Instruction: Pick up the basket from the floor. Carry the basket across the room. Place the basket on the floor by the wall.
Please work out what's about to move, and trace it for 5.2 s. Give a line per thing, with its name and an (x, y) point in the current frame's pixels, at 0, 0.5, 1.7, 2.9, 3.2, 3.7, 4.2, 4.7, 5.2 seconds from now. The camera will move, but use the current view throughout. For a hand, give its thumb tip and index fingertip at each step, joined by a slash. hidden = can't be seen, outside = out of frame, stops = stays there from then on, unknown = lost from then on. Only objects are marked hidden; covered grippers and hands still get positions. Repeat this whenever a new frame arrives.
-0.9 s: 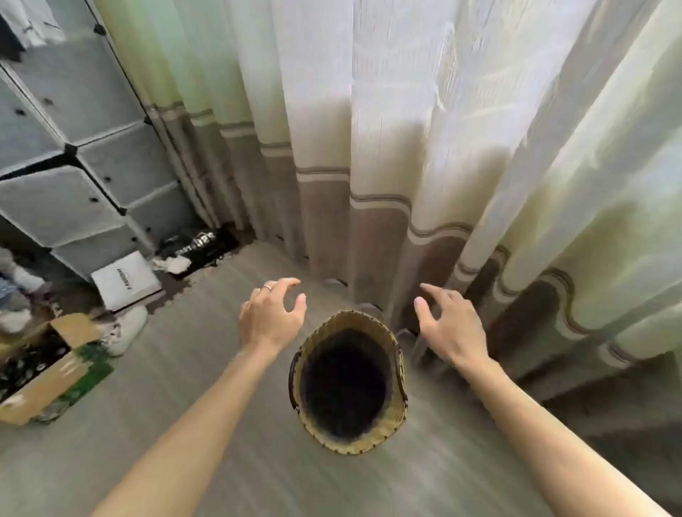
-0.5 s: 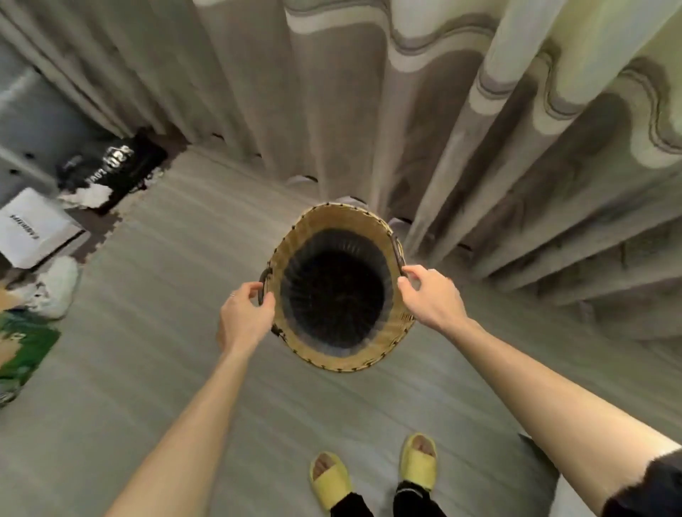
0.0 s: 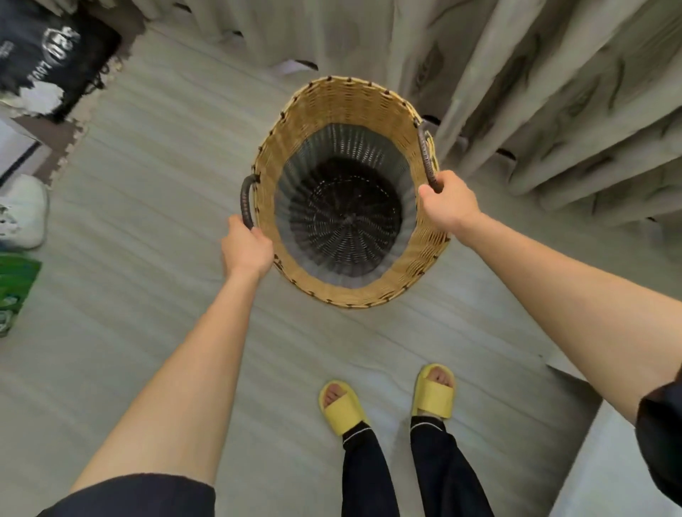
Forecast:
woven wicker basket: (347, 194) (358, 206) hidden hidden hidden hidden hidden hidden hidden
left hand: (253, 230)/(246, 227) (184, 212)/(187, 214) unknown
right hand: (425, 187)/(431, 187) (496, 98)/(489, 122) unknown

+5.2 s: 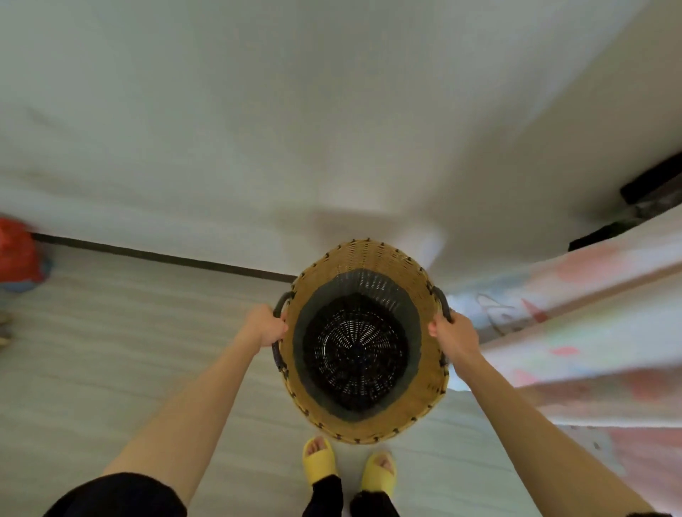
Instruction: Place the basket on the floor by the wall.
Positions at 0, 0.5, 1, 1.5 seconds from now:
woven wicker basket: (360, 342) (345, 323) (346, 313) (345, 331)
left hand: (285, 324)/(283, 331) (288, 312)/(288, 314) (292, 302)/(289, 290) (307, 333)/(297, 308)
right hand: (437, 316)/(432, 327) (400, 317)/(399, 319) (397, 306)/(399, 305) (395, 265)/(397, 253)

